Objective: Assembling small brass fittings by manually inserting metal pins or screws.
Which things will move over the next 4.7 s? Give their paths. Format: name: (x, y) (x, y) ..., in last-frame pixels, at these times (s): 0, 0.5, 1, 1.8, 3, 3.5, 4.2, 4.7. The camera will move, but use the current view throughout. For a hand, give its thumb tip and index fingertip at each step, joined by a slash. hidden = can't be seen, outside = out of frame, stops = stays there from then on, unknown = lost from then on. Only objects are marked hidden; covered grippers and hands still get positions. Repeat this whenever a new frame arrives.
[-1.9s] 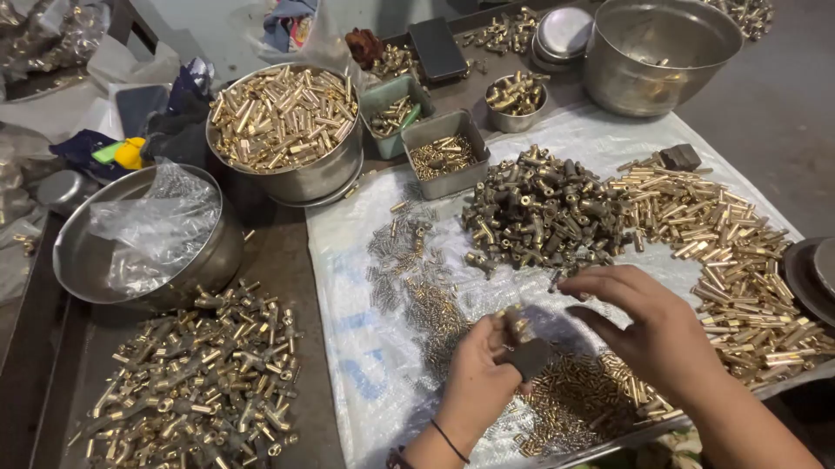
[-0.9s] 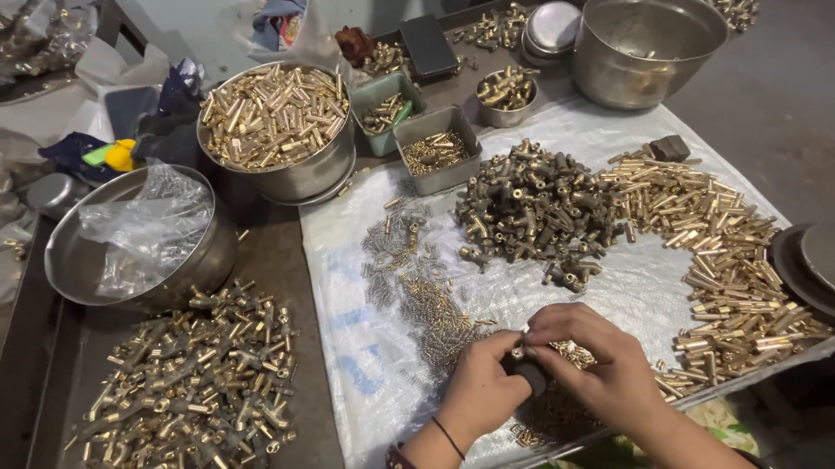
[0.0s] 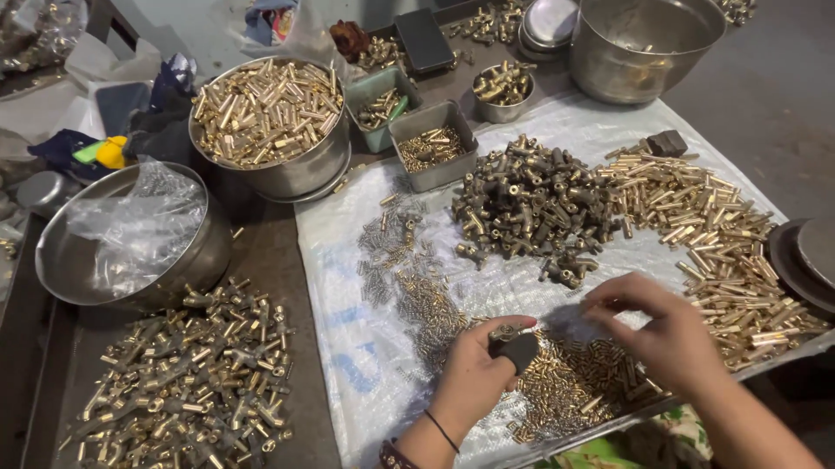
bunch of brass fittings: (504, 335) (535, 355) (512, 355) (502, 346) (483, 350) hidden hidden hidden
dark brass T-fitting: hidden hidden hidden (571, 274) (571, 274) (604, 272) (493, 343) hidden
left hand: (519, 357)/(534, 326) (533, 388)/(547, 366) (516, 342)/(535, 357) (485, 310)/(515, 349) (482, 321)/(490, 353) (507, 370)/(536, 343) (510, 359)/(514, 338) (502, 346)/(510, 323)
right hand: (586, 317)/(588, 306) (562, 329)/(552, 316) (574, 316)/(572, 298) (541, 334)/(546, 318) (616, 284)/(614, 267) (607, 287)/(611, 269) (571, 313)/(570, 299) (536, 294)/(525, 277)

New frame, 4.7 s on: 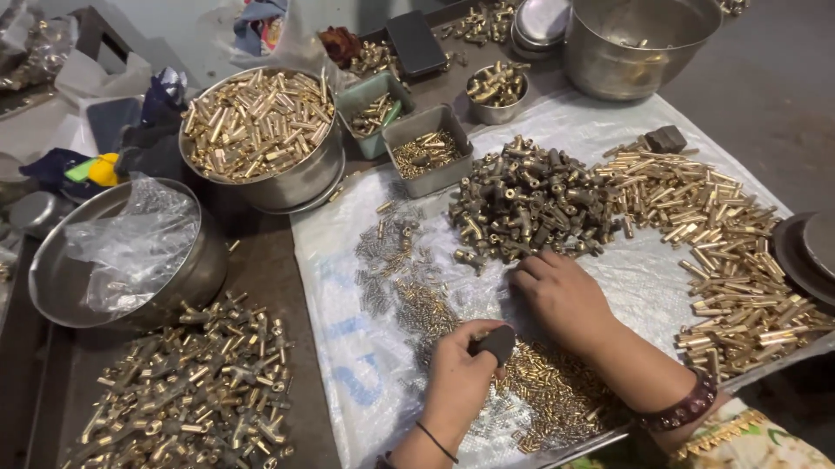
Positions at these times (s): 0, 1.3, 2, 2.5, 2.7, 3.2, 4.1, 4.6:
bunch of brass fittings: hidden hidden hidden (503, 400) (482, 369) (488, 372) (491, 389) (502, 384)
dark brass T-fitting: hidden (497, 338) (523, 351) hidden hidden hidden hidden hidden
left hand: (498, 350)/(505, 327) (510, 359)/(527, 332) (518, 381)/(533, 343) (524, 357)/(539, 367) (486, 329)/(502, 337) (487, 320)/(512, 354) (498, 332)/(518, 351) (511, 340)/(531, 348)
right hand: (531, 295)/(519, 278) (681, 276)/(691, 263) (559, 322)/(548, 312) (542, 368)/(531, 350) (568, 312)/(564, 303) (548, 345)/(526, 320) (519, 359)/(524, 344) (577, 295)/(574, 286)

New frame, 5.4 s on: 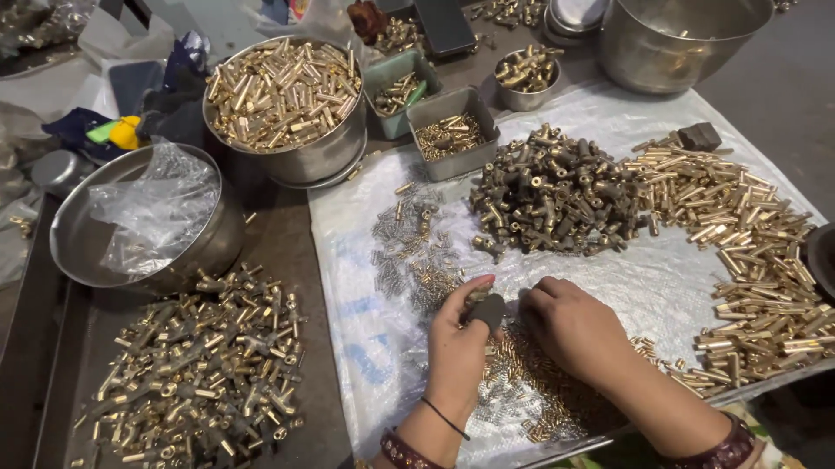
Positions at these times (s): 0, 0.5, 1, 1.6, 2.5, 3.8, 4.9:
bunch of brass fittings: hidden hidden hidden hidden (510, 388) (495, 364) (515, 368)
dark brass T-fitting: (475, 300) (473, 305) (515, 334) (507, 323) hidden hidden hidden
left hand: (489, 324)/(493, 281) (488, 321)/(492, 289) (529, 354)/(536, 327) (515, 346)/(537, 321) (535, 342)/(547, 351) (495, 313)/(514, 325) (529, 328)/(546, 340)
right hand: (530, 318)/(527, 301) (521, 320)/(517, 301) (540, 339)/(543, 322) (716, 263)/(723, 251) (554, 351)/(542, 328) (526, 343)/(523, 322) (615, 252)/(614, 237)

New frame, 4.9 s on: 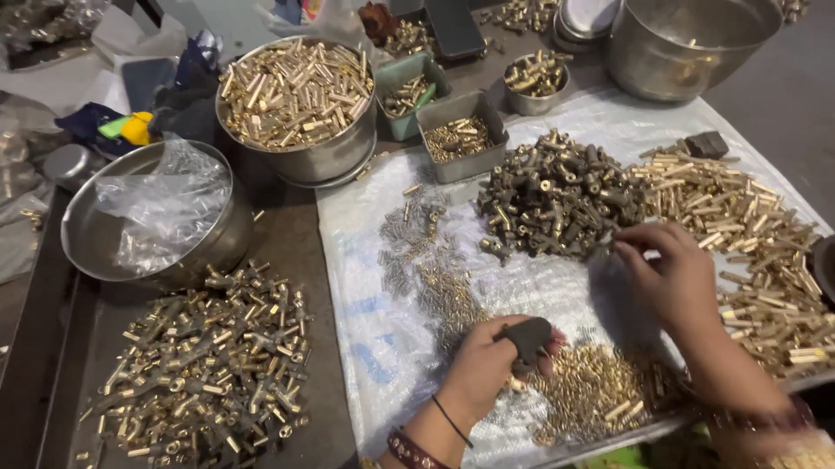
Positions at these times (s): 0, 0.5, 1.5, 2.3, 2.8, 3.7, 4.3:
bunch of brass fittings: (522, 369) (489, 339) (499, 330) (520, 338) (525, 349) (507, 348) (493, 342)
dark brass T-fitting: (605, 246) (583, 269) (530, 321) (538, 334) (544, 346) hidden hidden
shiny brass sleeve: (674, 265) (674, 265) (674, 265) (551, 319) (557, 333) hidden hidden
left hand: (538, 329)/(553, 341) (471, 288)/(499, 302) (541, 339)/(531, 310) (545, 356)/(546, 330) (550, 365)/(556, 337) (514, 306)/(532, 331) (480, 291)/(510, 314)
right hand: (623, 256)/(623, 241) (550, 332)/(555, 318) (595, 286)/(587, 282) (570, 322)/(558, 307) (576, 328)/(563, 310) (582, 315)/(573, 306) (549, 348)/(536, 329)

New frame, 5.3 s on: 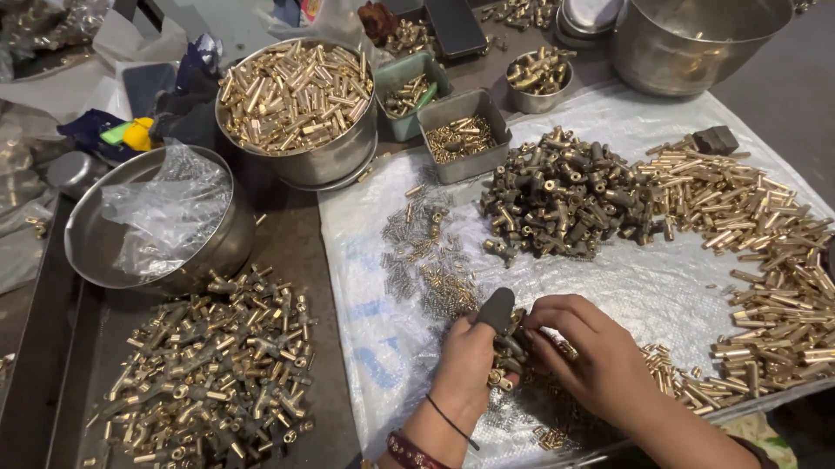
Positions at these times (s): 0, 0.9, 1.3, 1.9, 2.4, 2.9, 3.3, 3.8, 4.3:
bunch of brass fittings: (506, 354) (506, 339) (517, 355) (490, 343) (515, 339) (519, 339) (530, 349) (523, 340) (530, 342)
dark brass T-fitting: hidden (630, 244) (552, 297) (547, 310) (541, 323) (543, 319) (552, 331) (544, 325) (543, 334)
shiny brass sleeve: hidden hidden (651, 253) (651, 253) (651, 253) (651, 253) (651, 253) (646, 245) (571, 316)
left hand: (496, 300)/(511, 323) (547, 347)/(546, 341) (519, 321)/(544, 325) (481, 304)/(489, 292) (552, 345)/(551, 312) (555, 347)/(560, 314) (551, 363)/(554, 319) (558, 352)/(549, 327) (553, 348)/(562, 337)
right hand: (537, 343)/(536, 323) (654, 249)/(655, 234) (578, 310)/(574, 291) (527, 312)/(515, 279) (640, 269)/(640, 252) (703, 296)/(714, 282) (577, 342)/(572, 329) (647, 253)/(662, 240) (592, 313)/(580, 300)

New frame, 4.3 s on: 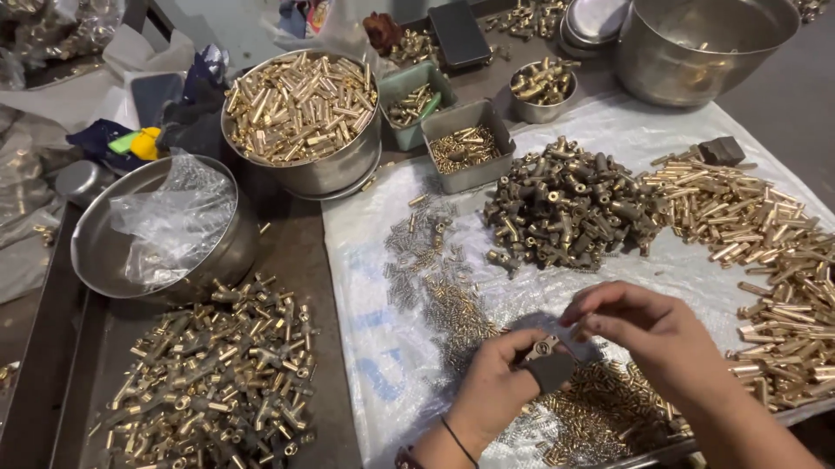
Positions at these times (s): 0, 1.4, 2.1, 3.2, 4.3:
bunch of brass fittings: (532, 353) (517, 358) (490, 341) (519, 369) (522, 383)
left hand: (556, 360)/(565, 349) (505, 309)/(536, 343) (466, 295)/(503, 315) (510, 319)/(522, 344) (531, 336)/(543, 349)
right hand: (596, 324)/(584, 311) (678, 281)/(674, 265) (589, 321)/(580, 298) (549, 366)/(546, 343) (557, 380)/(558, 362)

